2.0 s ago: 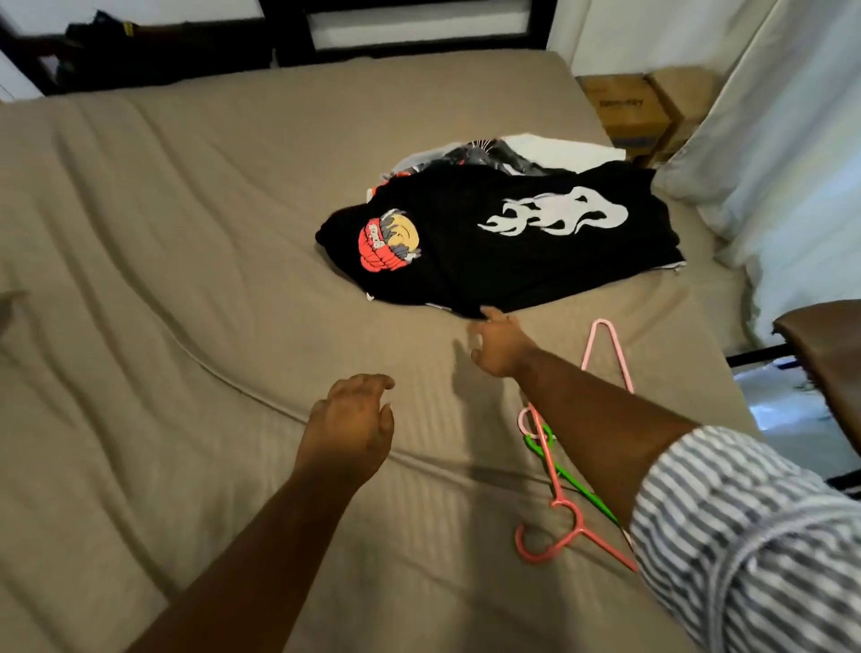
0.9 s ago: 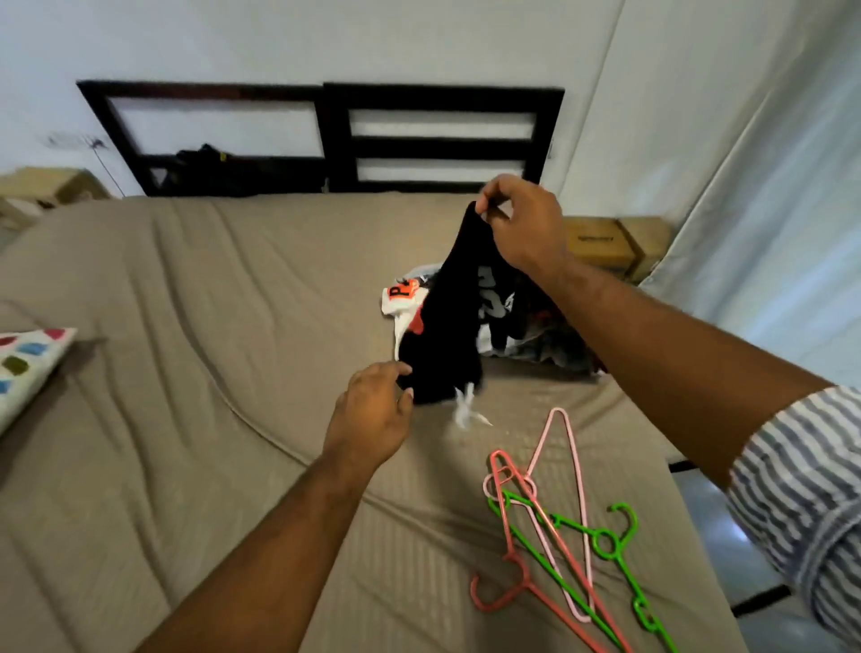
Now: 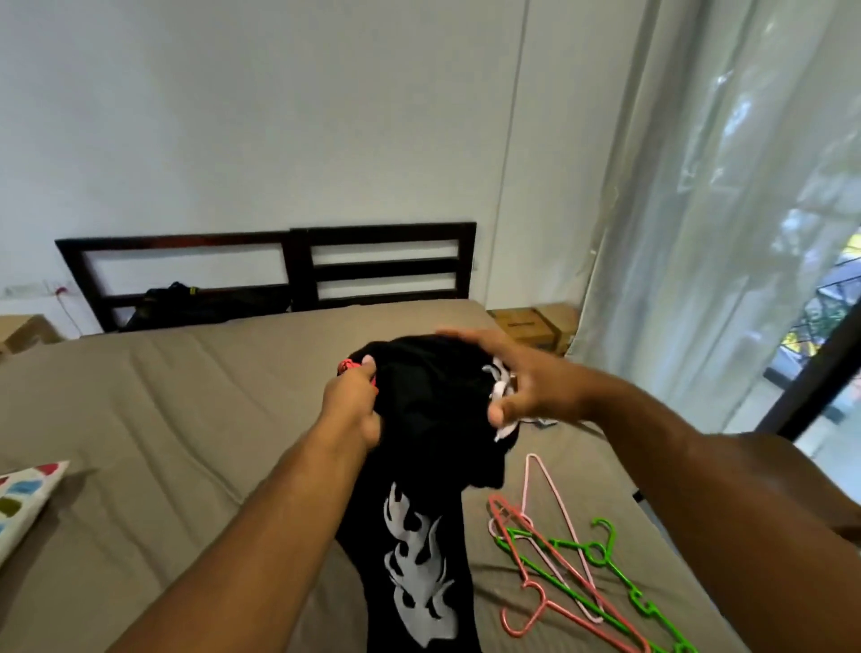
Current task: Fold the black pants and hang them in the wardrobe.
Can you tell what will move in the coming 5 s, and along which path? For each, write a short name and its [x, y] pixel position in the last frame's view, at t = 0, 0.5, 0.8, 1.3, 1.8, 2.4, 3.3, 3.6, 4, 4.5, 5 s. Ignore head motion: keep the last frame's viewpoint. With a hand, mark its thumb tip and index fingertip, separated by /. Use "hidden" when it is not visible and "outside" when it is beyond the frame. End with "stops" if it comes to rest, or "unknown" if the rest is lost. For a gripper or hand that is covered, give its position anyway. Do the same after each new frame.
black pants: [424, 451] [407, 486] [416, 466] [416, 420] [393, 392] [382, 401] [406, 242] [432, 291] [420, 281] [390, 301] [427, 297]
left hand: [382, 356]/[388, 359] [357, 333]/[345, 340] [378, 382]/[352, 344] [294, 252]/[314, 255] [208, 331]/[202, 332] [268, 233]/[278, 212] outside outside/[227, 25] outside/[351, 34] outside/[354, 17] [354, 24]/outside
right hand: [475, 413]/[439, 332] [446, 331]/[446, 357] [422, 279]/[412, 285] [422, 271]/[408, 237] [539, 186]/[511, 201] [490, 281]/[512, 282] outside [531, 26]/[552, 45] [411, 10]/[429, 41] [391, 37]/outside outside

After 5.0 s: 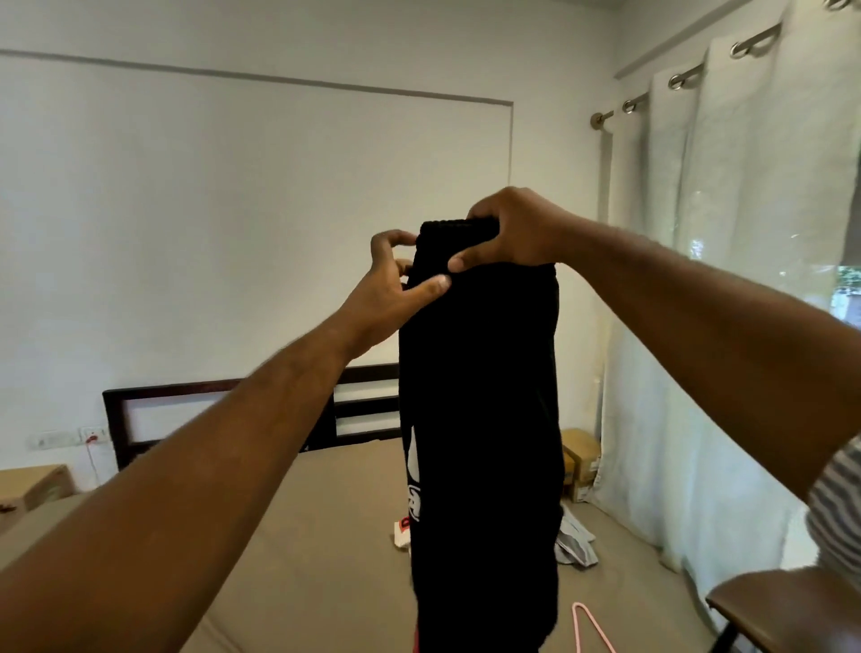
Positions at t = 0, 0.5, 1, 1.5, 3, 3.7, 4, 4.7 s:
black pants: [484, 438] [539, 394] [524, 365] [498, 412] outside outside outside outside
left hand: [445, 279]/[419, 242] [489, 398]/[482, 387] [474, 433]/[477, 437] [429, 480]/[436, 507] outside outside outside outside
right hand: [449, 265]/[481, 248] [448, 162]/[490, 128] [499, 65]/[565, 76] [461, 122]/[513, 128] outside outside outside outside

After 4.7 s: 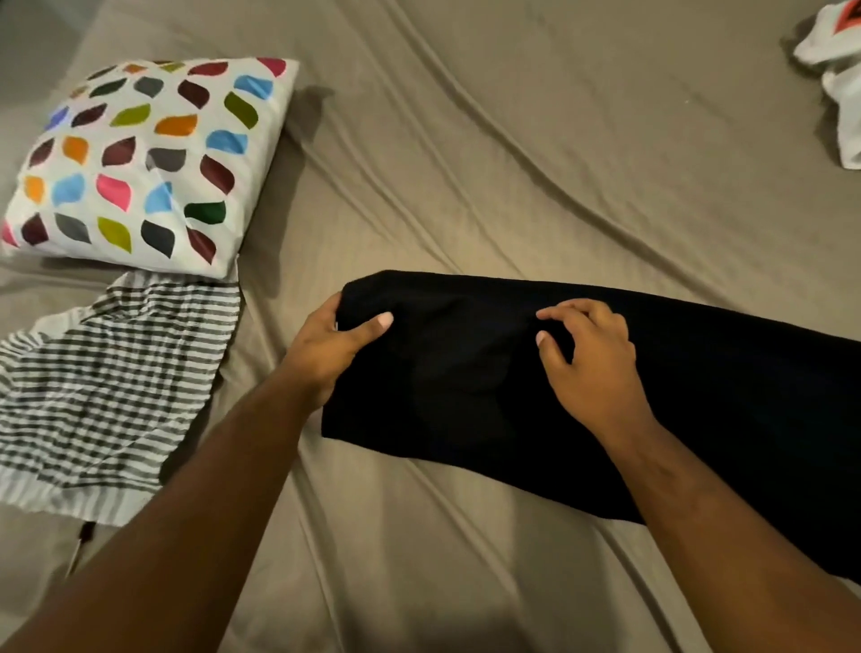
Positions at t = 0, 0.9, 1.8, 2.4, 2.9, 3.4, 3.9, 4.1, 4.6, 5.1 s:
black pants: [605, 417] [524, 398] [539, 405] [556, 389] [627, 390] [604, 437] [605, 403] [591, 402] stops
left hand: [387, 313]/[381, 296] [373, 388]/[362, 354] [332, 435]/[323, 425] [312, 426]/[312, 416] [433, 378]/[435, 350] [448, 335]/[441, 289] [480, 262]/[471, 224] [710, 447]/[712, 386] outside outside
right hand: [543, 334]/[541, 314] [420, 342]/[404, 318] [399, 333]/[379, 296] [355, 336]/[370, 312] [461, 313]/[457, 278] [698, 368]/[703, 350] [762, 316]/[765, 286] [723, 424]/[728, 374] outside outside

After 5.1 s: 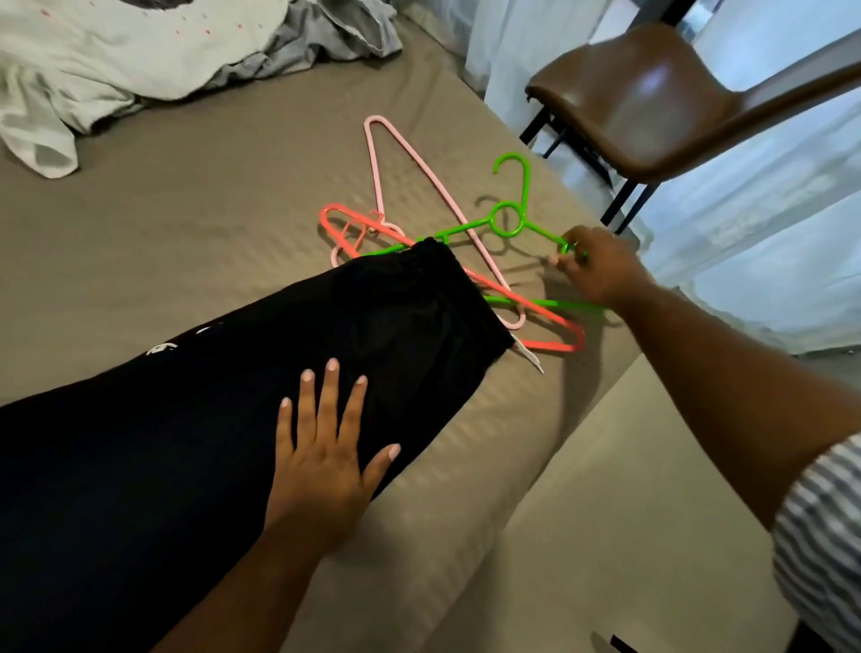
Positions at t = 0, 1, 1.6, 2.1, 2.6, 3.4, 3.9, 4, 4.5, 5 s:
black pants: [229, 451] [222, 458] [186, 456] [136, 485] [165, 472] [43, 536] outside outside [108, 543] outside
green hanger: [509, 249] [580, 276] [551, 296] [434, 289] [398, 302] [300, 392] [198, 458] [165, 460] outside outside
left hand: [388, 448]/[353, 384] [478, 415]/[479, 365] [385, 309]/[341, 299] [408, 324]/[360, 280] [404, 363]/[417, 303] [234, 327]/[304, 319] [94, 383]/[185, 375] [57, 395]/[147, 385] outside outside
right hand: [550, 258]/[566, 253] [580, 332]/[572, 323] [562, 348]/[552, 351] [445, 349]/[437, 345] [418, 386]/[414, 384] [392, 340]/[389, 350] [415, 321]/[414, 307] [390, 329]/[385, 320] [547, 265]/[542, 256] [403, 331]/[469, 290]

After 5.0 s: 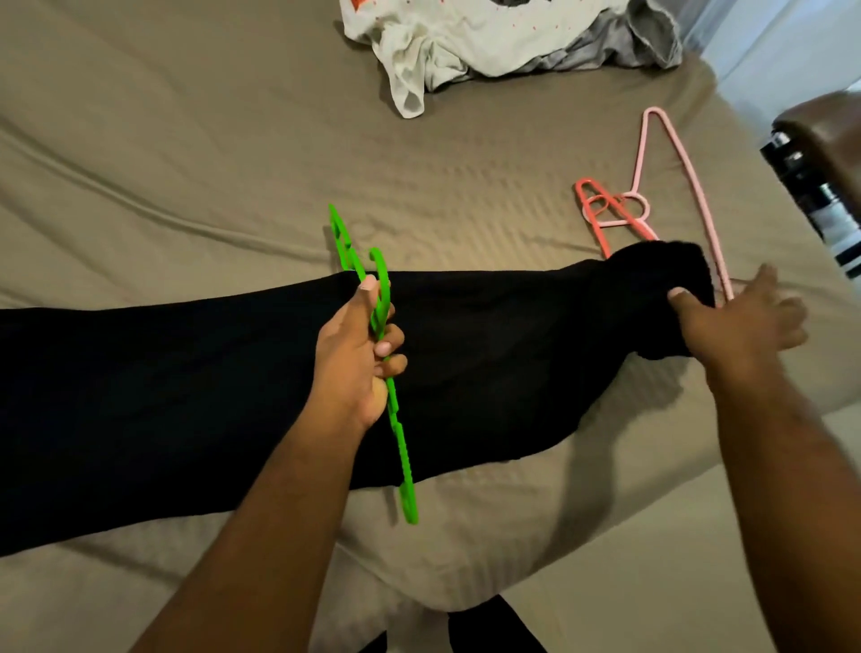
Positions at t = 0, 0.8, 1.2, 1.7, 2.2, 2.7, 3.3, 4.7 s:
black pants: [363, 384] [349, 384] [231, 379] hidden hidden hidden hidden hidden
green hanger: [377, 343] [416, 344] [440, 192] hidden hidden hidden hidden hidden
left hand: [370, 283]/[391, 289] [380, 390]/[377, 349] [406, 332]/[386, 267] unknown
right hand: [676, 288]/[738, 274] [420, 314]/[402, 344] [436, 102]/[429, 227] unknown

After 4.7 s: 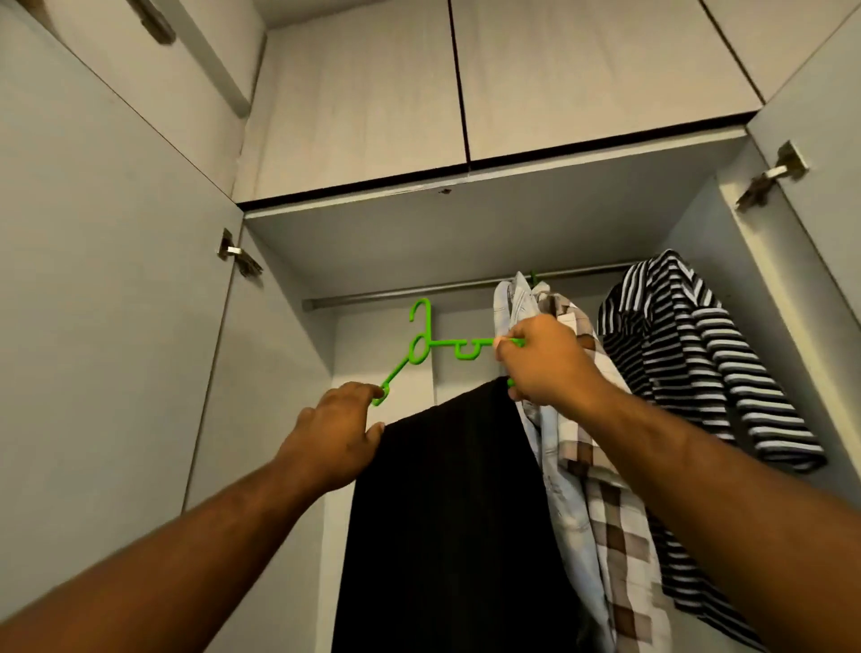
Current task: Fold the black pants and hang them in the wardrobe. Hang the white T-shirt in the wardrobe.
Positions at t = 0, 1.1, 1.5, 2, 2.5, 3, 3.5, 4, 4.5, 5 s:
black pants: [451, 532] [477, 440] [483, 446] [457, 501] [457, 501] [457, 501] hidden hidden hidden hidden
green hanger: [433, 357] [448, 330] [438, 335] [415, 330] [415, 330] hidden hidden hidden hidden hidden
left hand: [383, 419]/[382, 386] [426, 373]/[426, 349] [416, 371]/[417, 349] [409, 385]/[408, 358] [451, 409]/[443, 369] outside/[660, 625] unknown
right hand: [504, 341]/[507, 363] [467, 311]/[470, 313] [451, 313]/[453, 321] [421, 335]/[449, 315] [468, 406]/[482, 358] outside/[760, 624] unknown

